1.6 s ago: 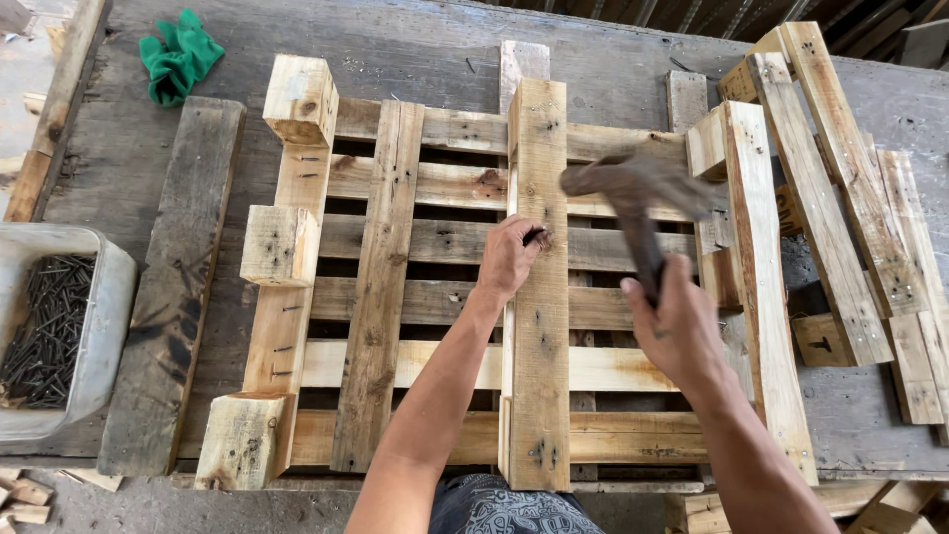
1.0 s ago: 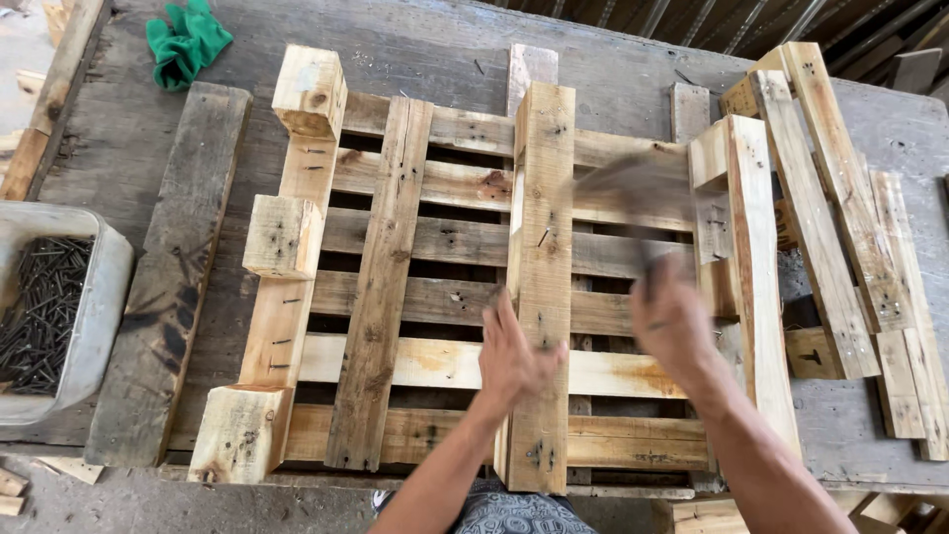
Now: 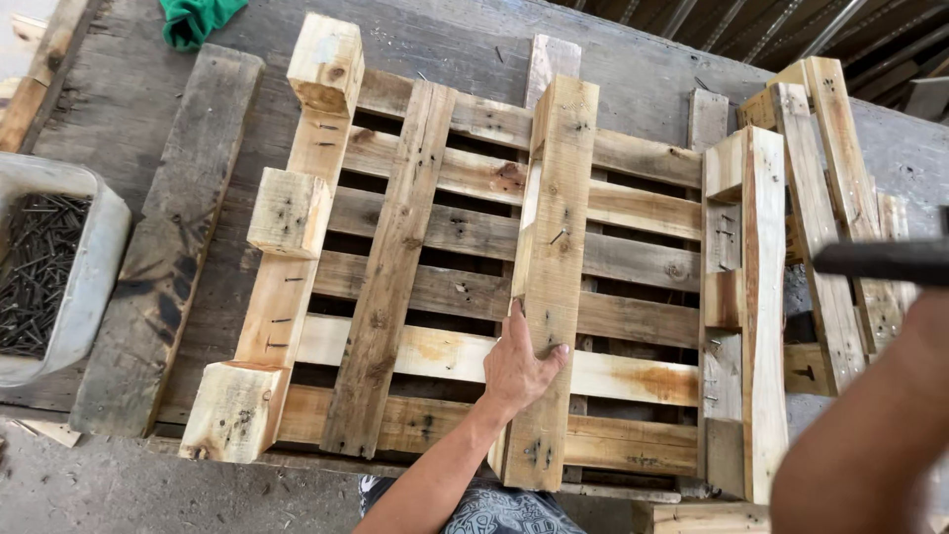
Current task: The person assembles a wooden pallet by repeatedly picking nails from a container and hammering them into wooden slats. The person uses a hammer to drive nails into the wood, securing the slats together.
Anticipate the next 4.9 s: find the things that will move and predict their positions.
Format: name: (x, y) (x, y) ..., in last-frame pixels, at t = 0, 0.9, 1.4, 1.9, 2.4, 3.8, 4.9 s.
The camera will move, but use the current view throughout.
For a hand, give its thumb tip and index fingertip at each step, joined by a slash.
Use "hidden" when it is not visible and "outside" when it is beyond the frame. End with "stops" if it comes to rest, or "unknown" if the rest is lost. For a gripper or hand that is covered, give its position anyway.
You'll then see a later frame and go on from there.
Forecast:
rusty claw hammer: (904, 261) (647, 250) (642, 266) (609, 295) (710, 287) (605, 280) (563, 375)
left hand: (568, 350)/(515, 303) (563, 351)/(515, 304) (567, 350)/(515, 293) (567, 345)/(526, 294) (565, 348)/(526, 306) (553, 335)/(518, 308) (461, 342)/(462, 317)
right hand: (883, 230)/(922, 221) (651, 334)/(668, 332) (644, 328)/(654, 312) (621, 330)/(631, 320) (688, 255)/(713, 243) (609, 334)/(626, 332) (551, 413)/(563, 413)

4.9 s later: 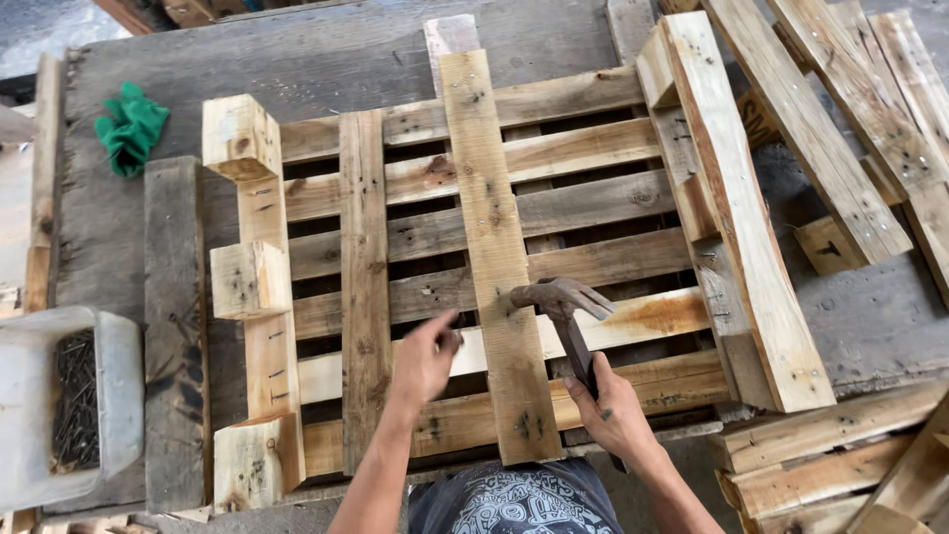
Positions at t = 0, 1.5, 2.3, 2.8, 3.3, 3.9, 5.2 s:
rusty claw hammer: (571, 338) (668, 261) (818, 336) (883, 324) (874, 240) (875, 257) (868, 333)
left hand: (461, 340)/(457, 316) (519, 236)/(516, 232) (541, 344)/(477, 307) (542, 344)/(484, 305) (539, 339)/(482, 305) (535, 333)/(481, 302) (120, 399)/(91, 394)
right hand: (568, 379)/(582, 375) (635, 326)/(643, 320) (782, 304)/(758, 299) (887, 366)/(870, 336) (823, 284)/(794, 279) (782, 297)/(792, 283) (835, 280)/(820, 279)

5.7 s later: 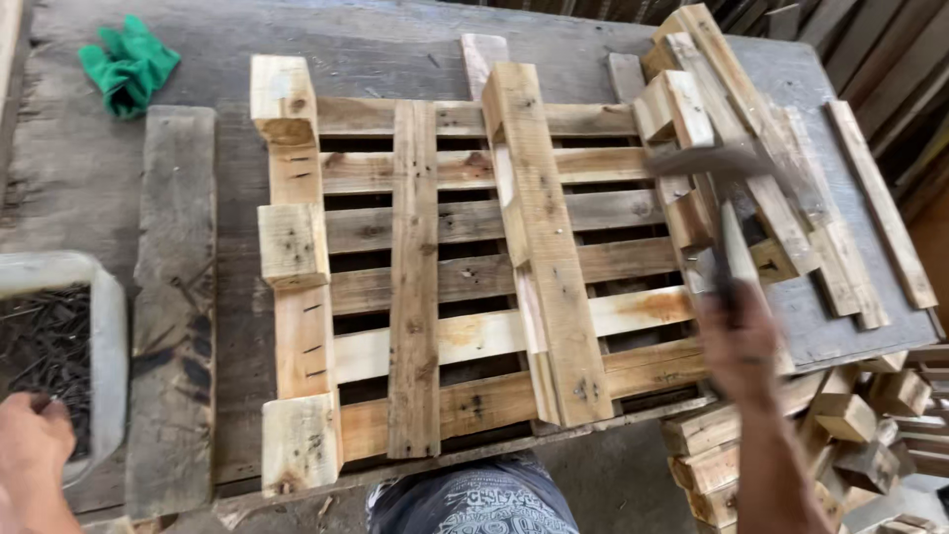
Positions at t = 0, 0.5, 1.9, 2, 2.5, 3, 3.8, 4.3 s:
rusty claw hammer: (722, 215) (604, 260) (728, 298) (770, 316) (726, 362) (748, 390) (666, 359) (710, 347)
dark steel nail: hidden hidden (527, 332) (535, 338) (538, 335) (561, 341) (562, 350) (562, 350)
left hand: (61, 379)/(48, 390) (22, 387)/(40, 382) (526, 338)/(526, 333) (536, 340)/(537, 337) (537, 340)/(541, 321) (563, 349)/(559, 344) (524, 276)/(500, 266) (523, 276)/(507, 266)
right hand: (719, 301)/(721, 298) (604, 311)/(620, 316) (694, 356)/(691, 349) (726, 368)/(719, 354) (705, 412)/(696, 398) (727, 446)/(719, 431) (680, 405)/(682, 402) (695, 430)/(701, 425)

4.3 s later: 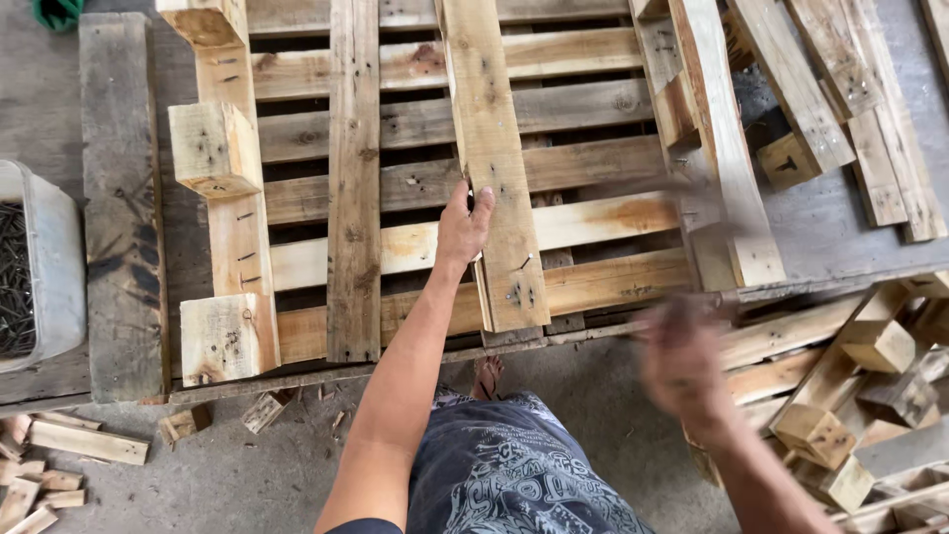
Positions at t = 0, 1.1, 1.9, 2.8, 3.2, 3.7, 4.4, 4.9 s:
rusty claw hammer: (682, 252) (691, 313) (680, 294) (832, 354) (578, 310) (584, 287) (519, 326) (508, 322)
knotty brown wooden slat: (354, 171) (354, 171) (354, 171) (354, 171) (354, 171) (354, 171) (354, 171) (376, 169)
left hand: (492, 188)/(482, 180) (498, 190)/(485, 176) (499, 182)/(484, 172) (494, 176)/(479, 176) (448, 206)/(446, 199) (287, 401)/(283, 400) (389, 287)/(389, 282) (428, 255)/(377, 234)
right hand: (657, 341)/(667, 337) (669, 362)/(683, 354) (689, 364)/(686, 354) (723, 339)/(725, 336) (598, 362)/(613, 350) (577, 333)/(597, 327) (498, 350)/(506, 350) (493, 358)/(513, 359)

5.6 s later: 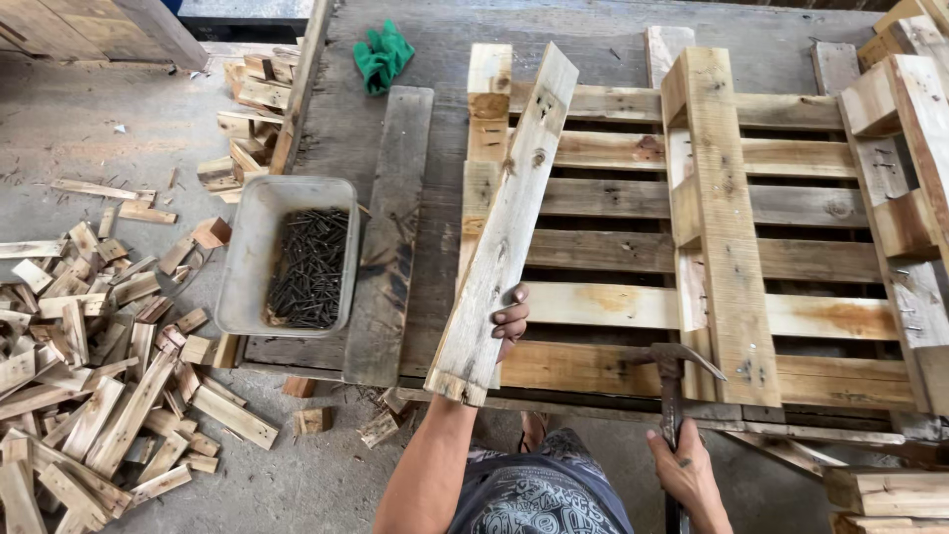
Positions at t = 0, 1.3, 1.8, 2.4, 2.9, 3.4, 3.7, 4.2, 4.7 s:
rusty claw hammer: (672, 400) (648, 384) (602, 344) (595, 342) (589, 337) (595, 340) (595, 345) (594, 348) (594, 357)
knotty brown wooden slat: (509, 223) (498, 240) (487, 245) (487, 246) (484, 241) (486, 230) (486, 231) (483, 246) (480, 265)
left hand: (485, 278)/(514, 281) (508, 304)/(483, 293) (509, 306)/(491, 302) (504, 301)/(482, 304) (502, 306)/(481, 308) (509, 304)/(484, 310) (507, 307)/(484, 313) (506, 314)/(481, 317) (504, 320)/(482, 324)
right hand: (651, 433)/(668, 437) (598, 409)/(621, 402) (549, 379)/(581, 362) (543, 373)/(574, 360) (543, 372)/(569, 359) (545, 374)/(572, 363) (547, 373)/(572, 362) (545, 380)/(573, 369) (544, 388)/(572, 376)

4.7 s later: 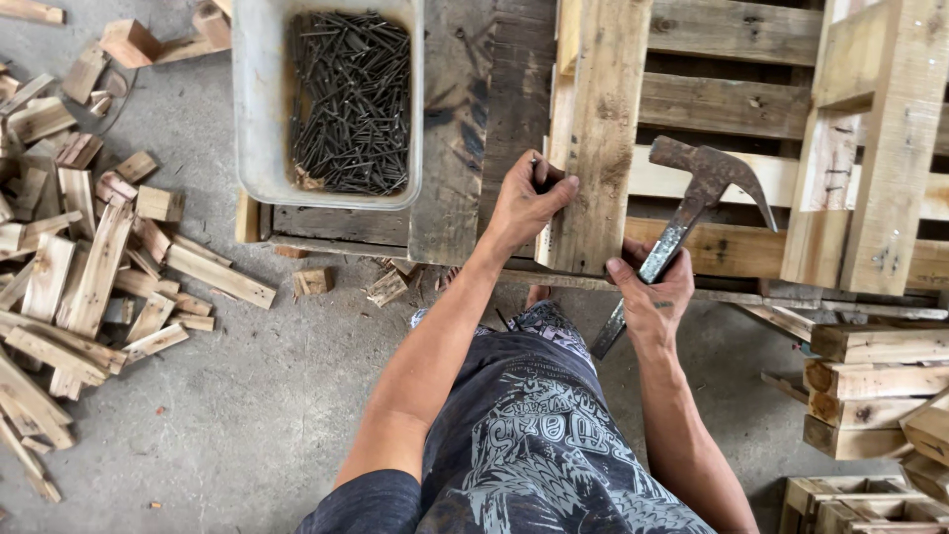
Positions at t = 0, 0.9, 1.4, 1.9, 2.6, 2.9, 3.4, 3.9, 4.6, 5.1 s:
rusty claw hammer: (679, 227) (651, 226) (638, 224) (637, 219) (667, 236) (712, 286) (696, 314) (699, 317) (638, 315) (653, 324)
knotty brown wooden slat: (602, 104) (603, 89) (602, 92) (599, 84) (615, 91) stops
dark steel nail: hidden (590, 220) (568, 229) (600, 203) (588, 216) (588, 220) (587, 226) (586, 229) (602, 234) (602, 234)
left hand: (575, 179)/(544, 183) (592, 227)/(601, 213) (547, 232)/(551, 224) (588, 210)/(582, 201) (582, 223)/(590, 210) (582, 228)/(591, 217) (581, 235)/(589, 225) (580, 235)/(590, 228) (574, 170)/(550, 132) (592, 177)/(573, 152)
right hand: (614, 258)/(646, 245) (591, 258)/(619, 249) (581, 257)/(610, 249) (576, 252)/(607, 244) (631, 266)/(642, 265) (680, 329)/(694, 326) (662, 346)/(682, 335) (664, 344)/(687, 343) (627, 349)/(652, 353) (637, 356)/(663, 360)

